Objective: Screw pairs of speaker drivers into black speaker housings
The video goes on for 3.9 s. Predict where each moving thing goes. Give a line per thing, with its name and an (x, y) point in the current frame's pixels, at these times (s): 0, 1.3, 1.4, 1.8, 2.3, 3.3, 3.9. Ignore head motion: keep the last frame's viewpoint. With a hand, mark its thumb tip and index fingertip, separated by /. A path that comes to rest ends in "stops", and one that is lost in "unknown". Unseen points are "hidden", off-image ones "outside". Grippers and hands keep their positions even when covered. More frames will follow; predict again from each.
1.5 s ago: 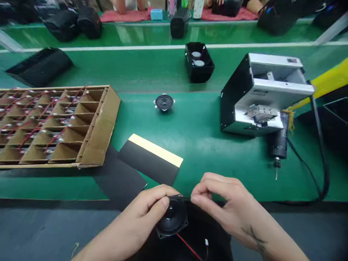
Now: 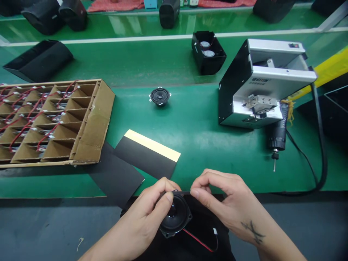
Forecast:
black speaker driver with red wire: (175, 214) (175, 213) (175, 213) (168, 205) (170, 203) (169, 217) (166, 217)
left hand: (174, 189)/(177, 206) (174, 188)/(180, 195) (172, 188)/(182, 190) (169, 184)/(167, 195) (167, 197)/(177, 181) (165, 201)/(181, 196) (166, 196)/(174, 211)
right hand: (193, 187)/(196, 199) (193, 194)/(193, 199) (194, 190)/(199, 199) (178, 182)/(177, 180) (171, 180)/(183, 187) (185, 186)/(188, 199) (181, 189)/(182, 200)

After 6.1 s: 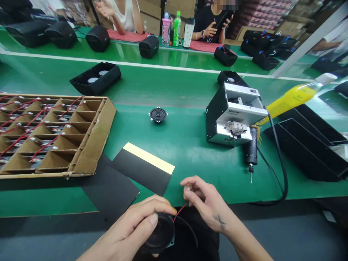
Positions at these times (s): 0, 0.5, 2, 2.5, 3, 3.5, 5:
black speaker driver with red wire: (160, 231) (166, 216) (166, 220) (169, 220) (169, 227) (173, 236) (178, 229)
thin black foam strip: (188, 227) (169, 201) (174, 200) (174, 200) (175, 203) (176, 208) (180, 206)
left hand: (159, 212)/(176, 216) (163, 204)/(177, 197) (166, 195)/(173, 208) (168, 197)/(173, 209) (166, 203)/(173, 211) (169, 209)/(172, 222) (177, 203)/(181, 217)
right hand: (185, 189)/(182, 189) (175, 202)/(173, 200) (183, 195)/(183, 205) (183, 196)/(182, 205) (184, 197)/(182, 204) (184, 204)/(186, 212) (188, 203)/(189, 212)

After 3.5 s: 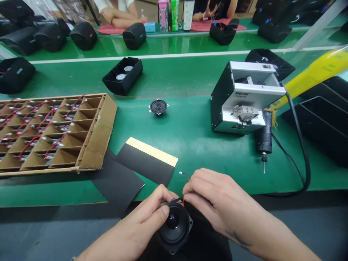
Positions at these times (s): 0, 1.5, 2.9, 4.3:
black speaker driver with red wire: (175, 226) (181, 220) (175, 215) (176, 211)
left hand: (170, 200)/(175, 213) (179, 195)/(184, 208) (171, 197)/(178, 203) (173, 193)/(180, 199)
right hand: (186, 195)/(189, 204) (190, 195)/(192, 204) (184, 200)/(186, 199) (186, 190)/(184, 196)

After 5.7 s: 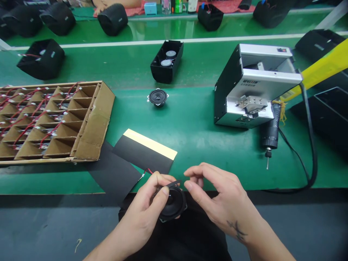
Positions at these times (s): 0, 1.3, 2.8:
black speaker driver with red wire: (172, 202) (175, 201) (173, 193)
thin black foam strip: (174, 183) (181, 186) (179, 181)
left hand: (171, 183)/(175, 193) (177, 183)/(176, 193) (178, 179)/(175, 187)
right hand: (188, 181)/(187, 183) (189, 183)/(190, 194) (187, 182)/(187, 194)

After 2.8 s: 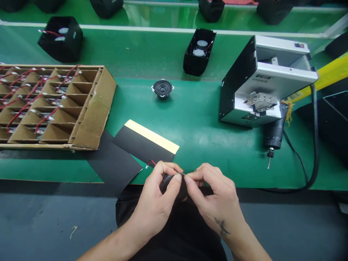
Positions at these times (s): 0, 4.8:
black speaker driver with red wire: (175, 186) (199, 106)
black speaker driver with red wire: (163, 88) (137, 54)
left hand: (180, 172)/(177, 181) (138, 32)/(146, 40)
right hand: (190, 176)/(189, 188) (207, 117)/(199, 99)

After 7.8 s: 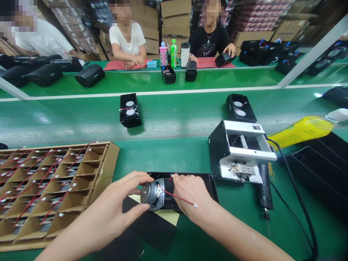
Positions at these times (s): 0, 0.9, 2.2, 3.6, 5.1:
black speaker driver with red wire: (184, 194) (190, 190) (194, 193) (188, 191) (188, 191)
black speaker driver with red wire: (153, 194) (170, 190) (170, 189) (170, 188) hidden
black electric screwdriver: (264, 187) (264, 187) (264, 187) (264, 187) outside
left hand: (150, 200)/(155, 182) (166, 197)/(173, 189) (166, 195)/(172, 188) (162, 205)/(172, 188) (192, 209)/(211, 198)
right hand: (176, 189)/(177, 186) (192, 190)/(189, 193) (194, 195)/(189, 182) (276, 182)/(264, 175) outside/(338, 152)

